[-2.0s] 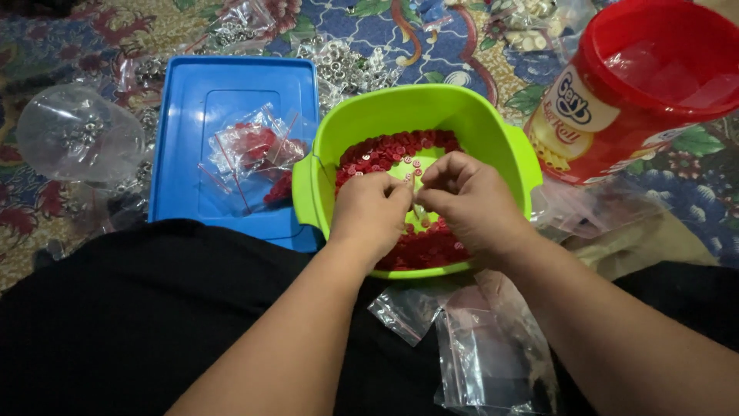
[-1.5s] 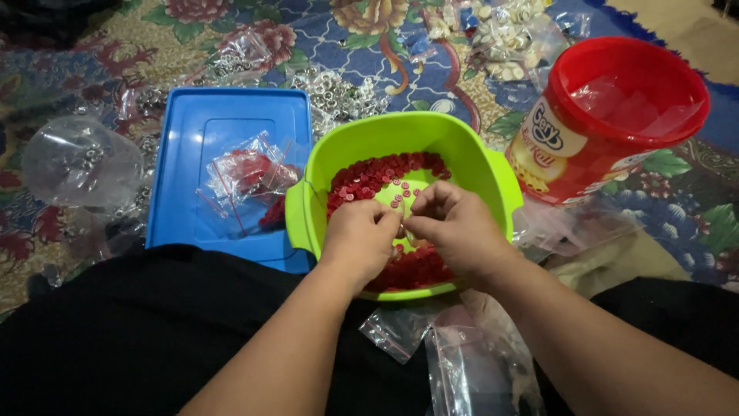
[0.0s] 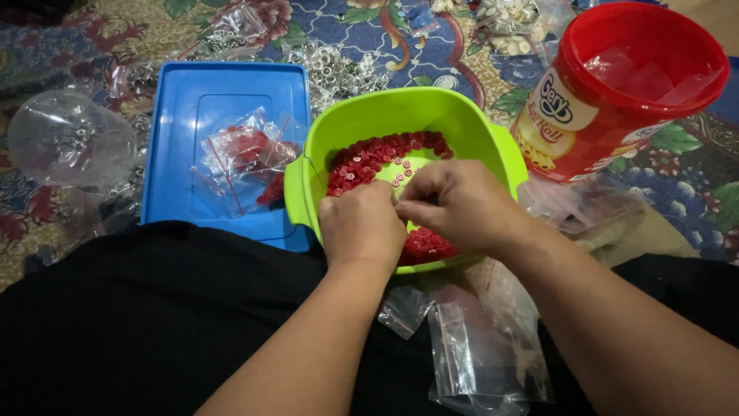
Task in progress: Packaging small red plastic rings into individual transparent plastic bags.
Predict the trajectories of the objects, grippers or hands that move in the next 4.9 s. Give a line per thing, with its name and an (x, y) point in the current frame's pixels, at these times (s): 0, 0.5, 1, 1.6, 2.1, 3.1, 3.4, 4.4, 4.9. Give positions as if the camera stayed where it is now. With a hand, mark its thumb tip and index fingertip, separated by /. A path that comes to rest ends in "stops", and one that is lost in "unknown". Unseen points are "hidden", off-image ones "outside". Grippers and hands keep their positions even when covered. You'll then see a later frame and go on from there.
small clear plastic zip bag: (396, 203) (393, 200) (390, 197) (361, 162) (364, 161) (371, 162) stops
left hand: (391, 208)/(386, 213) (385, 203)/(391, 175) (386, 196)/(388, 180) (369, 161)/(360, 149) (371, 169)/(354, 150) (382, 171)/(360, 153) (382, 179)/(362, 158) (385, 178)/(366, 158) (382, 173)/(363, 157)
right hand: (403, 211)/(405, 206) (389, 195)/(384, 192) (392, 194)/(388, 195) (406, 189)/(407, 158) (408, 184)/(407, 183) (418, 248)/(417, 238) (409, 174)/(409, 169) (402, 153)/(374, 141) (421, 198)/(418, 195)

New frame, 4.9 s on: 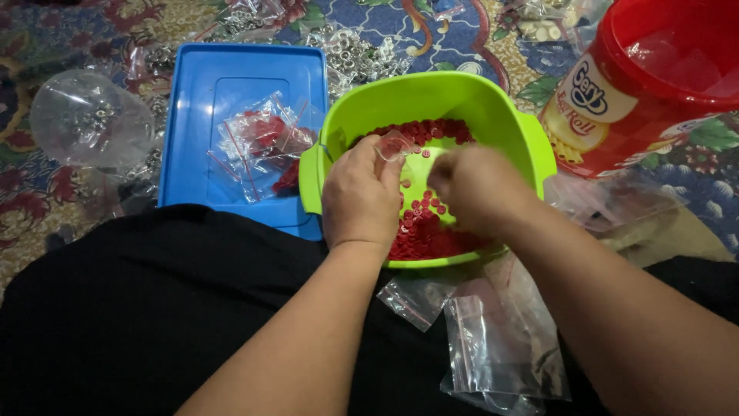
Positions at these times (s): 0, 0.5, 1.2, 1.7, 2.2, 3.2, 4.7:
right hand: (440, 188)/(437, 185) (420, 137)/(403, 126) (437, 252)/(440, 244) (423, 141)/(424, 133) (423, 138)/(402, 125) (405, 147)/(393, 132) (421, 138)/(409, 128)

